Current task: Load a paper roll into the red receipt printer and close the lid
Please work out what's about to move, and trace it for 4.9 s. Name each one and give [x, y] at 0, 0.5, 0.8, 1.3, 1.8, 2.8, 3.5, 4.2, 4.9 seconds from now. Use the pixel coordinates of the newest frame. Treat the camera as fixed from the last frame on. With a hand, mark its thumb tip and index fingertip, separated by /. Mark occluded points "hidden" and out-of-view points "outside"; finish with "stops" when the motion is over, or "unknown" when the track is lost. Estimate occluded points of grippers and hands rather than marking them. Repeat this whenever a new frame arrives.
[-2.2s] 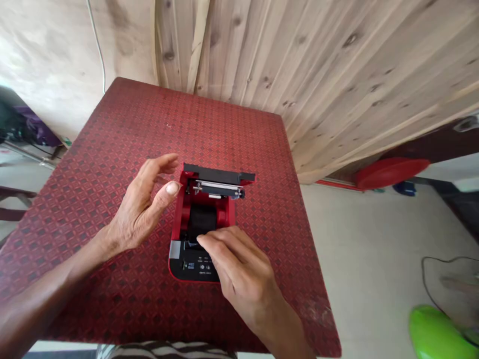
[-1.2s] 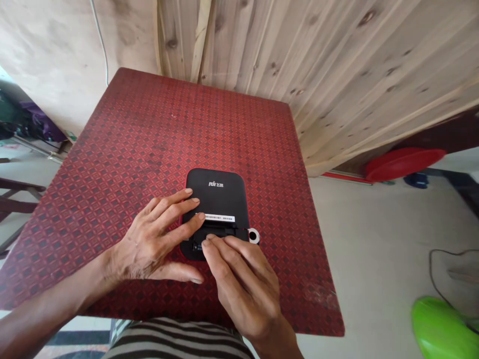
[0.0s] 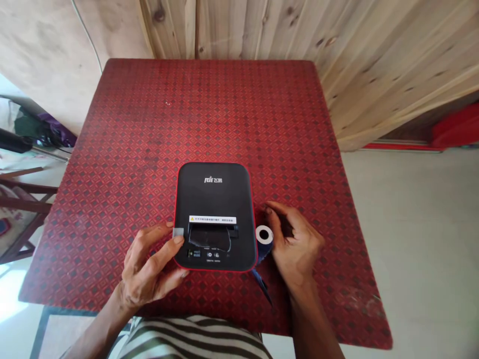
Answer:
red and black receipt printer: [215, 216] [215, 215] [215, 215] [212, 212] [215, 215] [214, 214] [214, 212] [208, 208] [212, 209]
black paper roll with white end: hidden hidden hidden hidden hidden hidden [207, 205] [203, 202] [272, 186]
left hand: [181, 259]/[181, 238] [190, 257]/[181, 235] [185, 258]/[178, 240] [175, 247]/[175, 229] [183, 252]/[178, 240] [186, 258]/[176, 239] [183, 257]/[177, 238] [180, 259]/[178, 239] [183, 256]/[175, 235]
right hand: [269, 210]/[264, 205] [266, 210]/[261, 205] [267, 210]/[261, 205] [266, 210]/[260, 205] [266, 209]/[260, 205] [264, 210]/[259, 205] [312, 229]/[314, 213] [212, 199]/[202, 200] [270, 193]/[282, 182]

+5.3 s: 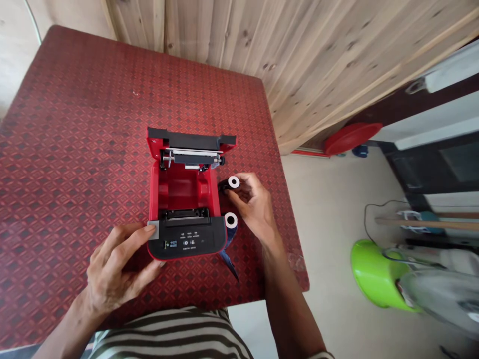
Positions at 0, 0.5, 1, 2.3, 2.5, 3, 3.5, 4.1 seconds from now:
black paper roll with white end: [231, 223] [229, 218] [237, 217] [181, 195] [182, 194] [181, 192] [181, 189] [181, 188]
right hand: [226, 191]/[230, 180] [229, 226]/[222, 213] [233, 225]/[222, 204] [190, 199]/[178, 202] [190, 200]/[180, 198] [186, 199]/[181, 204] [185, 196]/[185, 200] [185, 191]/[188, 194]

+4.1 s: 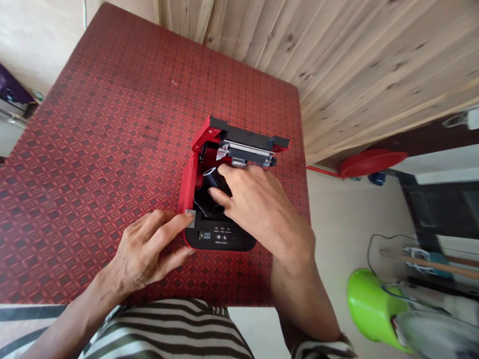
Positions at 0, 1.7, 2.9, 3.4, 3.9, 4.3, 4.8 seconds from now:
black paper roll with white end: [215, 182] [334, 222] [213, 189] [213, 188] [216, 181] [224, 187] [229, 188]
left hand: [188, 243]/[191, 217] [189, 241]/[192, 208] [188, 240]/[193, 214] [189, 241]/[192, 216] [189, 243]/[192, 214] [192, 246]/[191, 205] [205, 136]/[201, 115]
right hand: [218, 185]/[220, 189] [291, 222]/[285, 200] [226, 190]/[216, 191] [219, 190]/[210, 186] [219, 220]/[207, 209] [237, 221]/[227, 223] [238, 231]/[235, 239]

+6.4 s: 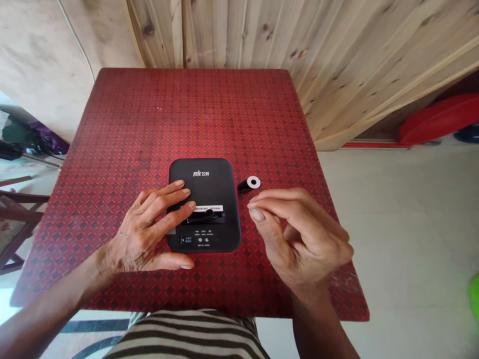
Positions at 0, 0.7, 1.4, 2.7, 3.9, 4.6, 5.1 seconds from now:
red and black receipt printer: [204, 205] [204, 207] [205, 206] [200, 198] stops
black paper roll with white end: hidden hidden hidden [188, 192] [221, 201] [243, 224] [244, 224]
left hand: [194, 271]/[199, 207] [174, 252]/[175, 226] [182, 256]/[173, 219] [176, 252]/[173, 224] [173, 249]/[172, 223] [176, 251]/[173, 219] [175, 250]/[171, 218]
right hand: [253, 207]/[249, 213] [244, 208]/[239, 220] [243, 206]/[238, 216] [206, 207]/[192, 193] [220, 210]/[212, 196] [240, 228]/[240, 219] [256, 204]/[268, 182]

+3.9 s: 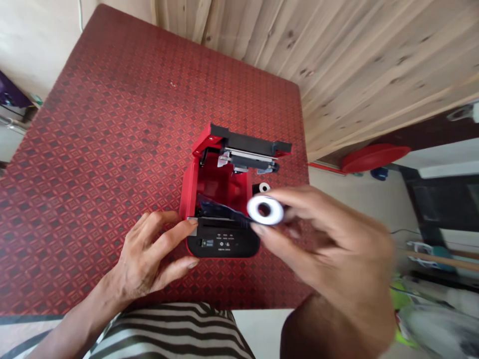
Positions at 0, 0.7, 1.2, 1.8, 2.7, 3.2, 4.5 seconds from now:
red and black receipt printer: [223, 197] [214, 197] [208, 197] [219, 200] [222, 195] stops
black paper roll with white end: [263, 187] [263, 187] [263, 187] [287, 192] [226, 201] [213, 197] [214, 195]
black paper roll with white end: [265, 209] [252, 227] [254, 228] [254, 228] hidden hidden hidden
left hand: [190, 252]/[192, 223] [193, 254]/[192, 218] [190, 253]/[188, 217] [195, 252]/[201, 218] [192, 255]/[192, 223] stops
right hand: [256, 218]/[257, 203] [248, 231]/[250, 222] [262, 209]/[275, 189] [276, 193]/[277, 183] [228, 207]/[221, 194] [223, 203]/[212, 194] [212, 194]/[207, 194]

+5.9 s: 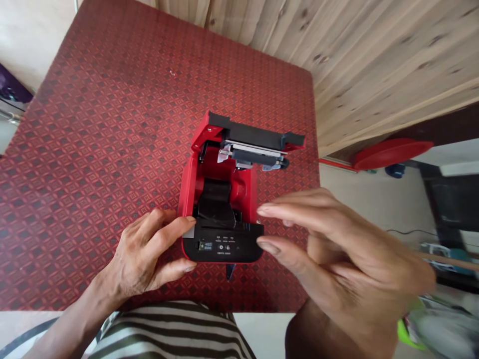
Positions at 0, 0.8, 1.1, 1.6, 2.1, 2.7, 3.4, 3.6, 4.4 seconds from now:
black paper roll with white end: [216, 192] [216, 192] [216, 192] [218, 194] [226, 195] [222, 198] [220, 199] [220, 201] hidden
left hand: [191, 259]/[191, 221] [192, 260]/[191, 221] [191, 257]/[189, 219] [210, 228]/[219, 211] [224, 217]/[229, 214] [192, 227]/[198, 187] [214, 254]/[224, 234] [211, 258]/[220, 235] [206, 255]/[213, 245]
right hand: [258, 225]/[264, 210] [238, 254]/[250, 221] [245, 234]/[236, 228] [273, 225]/[273, 220] [251, 227]/[251, 207] [256, 246]/[245, 240] [306, 234]/[310, 200] [398, 118]/outside [244, 234]/[235, 213]

